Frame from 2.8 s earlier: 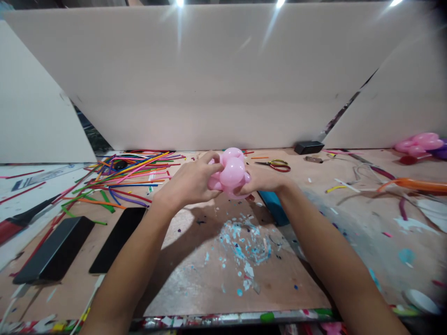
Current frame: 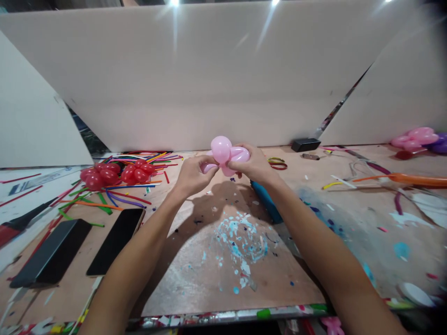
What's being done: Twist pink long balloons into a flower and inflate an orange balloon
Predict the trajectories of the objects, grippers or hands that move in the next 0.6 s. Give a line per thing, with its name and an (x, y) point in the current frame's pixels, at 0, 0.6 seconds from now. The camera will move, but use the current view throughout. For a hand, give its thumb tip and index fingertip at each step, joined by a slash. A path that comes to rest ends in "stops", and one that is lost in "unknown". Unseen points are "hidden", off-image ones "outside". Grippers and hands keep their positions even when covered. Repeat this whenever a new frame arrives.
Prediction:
left hand: (217, 166)/(220, 164) (217, 176)/(210, 142)

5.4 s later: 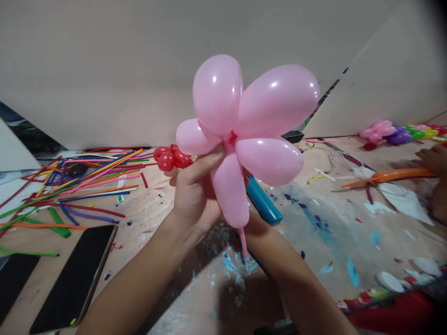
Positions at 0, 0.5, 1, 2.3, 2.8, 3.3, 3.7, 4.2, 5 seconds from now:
pink balloon flower: (239, 135) (241, 144) (197, 135) (194, 152) (188, 153) (185, 156) (183, 145) (186, 146) (193, 160)
left hand: (225, 140)/(228, 139) (230, 150)/(235, 149) (200, 140)/(195, 138) unknown

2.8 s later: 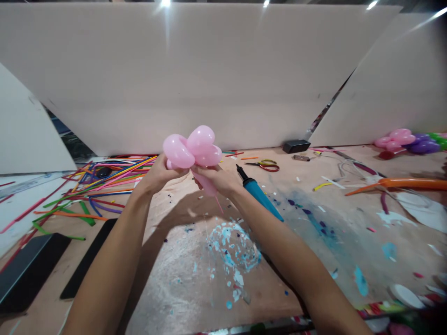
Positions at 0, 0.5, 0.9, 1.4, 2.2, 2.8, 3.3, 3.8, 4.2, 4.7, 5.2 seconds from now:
pink balloon flower: (193, 154) (191, 156) (189, 148) (192, 149) (198, 160) (202, 166) (195, 162) (197, 182) (195, 175) (191, 178) (189, 178)
left hand: (190, 172)/(186, 154) (195, 180)/(188, 153) (193, 167)/(176, 142) (194, 165)/(184, 143) (201, 172)/(196, 151) (206, 176)/(205, 161) (199, 168)/(188, 141) (197, 153)/(198, 163) (199, 158)/(186, 145) (198, 163)/(188, 151) (193, 165)/(186, 149)
right hand: (189, 167)/(194, 173) (186, 176)/(196, 179) (189, 168)/(195, 165) (197, 161)/(203, 166) (203, 158)/(204, 170) (210, 147)/(209, 163) (203, 161)/(207, 174) (204, 161)/(207, 172) (201, 168)/(204, 180) (201, 174)/(204, 184) (194, 175)/(197, 182)

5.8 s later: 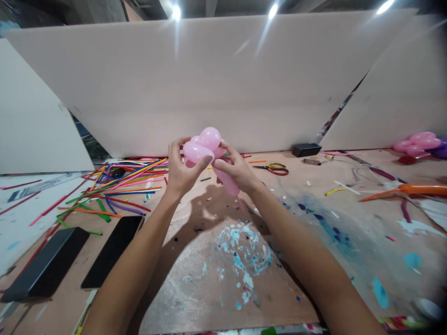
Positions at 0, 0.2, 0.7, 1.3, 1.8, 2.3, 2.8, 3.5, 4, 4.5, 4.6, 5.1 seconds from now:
left hand: (211, 158)/(192, 138) (212, 176)/(203, 147) (211, 167)/(201, 151) (211, 168)/(204, 160) (207, 171)/(201, 165) (208, 169)/(198, 162) (208, 170)/(200, 166) (209, 176)/(205, 169) (210, 175)/(205, 166) (210, 170)/(201, 162) (208, 171)/(201, 162) (203, 169)/(201, 164)
right hand: (212, 163)/(213, 143) (215, 170)/(215, 145) (215, 163)/(221, 148) (212, 167)/(211, 163) (211, 175)/(217, 170) (212, 170)/(217, 161) (212, 170)/(214, 169) (211, 174)/(214, 180) (211, 174)/(215, 179) (213, 169)/(217, 171) stops

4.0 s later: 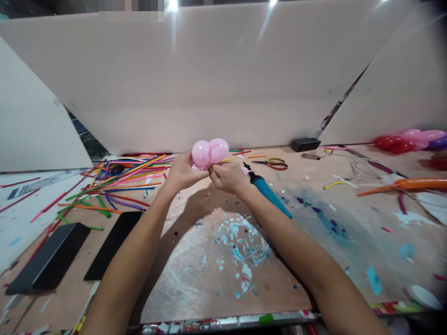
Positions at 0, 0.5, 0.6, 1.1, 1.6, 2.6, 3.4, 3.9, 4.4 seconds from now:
pink balloon flower: (210, 154) (206, 149) (206, 149) (203, 150) (207, 150) (204, 153) (199, 159) (195, 183) (207, 154)
left hand: (209, 171)/(204, 162) (209, 166)/(200, 157) (208, 166)/(200, 158) (202, 164)/(200, 159) (206, 166)/(204, 160) (198, 166)/(200, 160) (196, 172)/(202, 161) (187, 193)/(196, 184) (195, 151)/(216, 168)
right hand: (210, 170)/(214, 175) (212, 164)/(216, 167) (212, 163)/(216, 167) (211, 165)/(214, 167) (215, 157)/(214, 159) (213, 160)/(218, 146) (210, 166)/(210, 148) (212, 183)/(216, 189) (218, 155)/(218, 160)

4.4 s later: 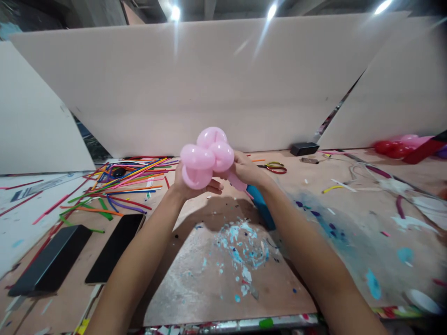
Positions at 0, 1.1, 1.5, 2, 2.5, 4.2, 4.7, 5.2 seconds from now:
pink balloon flower: (207, 158) (217, 177) (207, 182) (206, 187) (212, 188) (193, 179) (198, 169) (191, 167)
red and yellow handled scissors: (272, 167) (272, 167) (272, 167) (272, 167) (272, 167) (271, 167) (267, 170) (243, 169)
left hand: (196, 155)/(216, 172) (217, 185)/(226, 171) (204, 183)/(204, 186) (202, 176)/(202, 180) (208, 177)/(208, 180) (189, 171)/(189, 175) (192, 165)/(193, 165) (183, 167)/(184, 165)

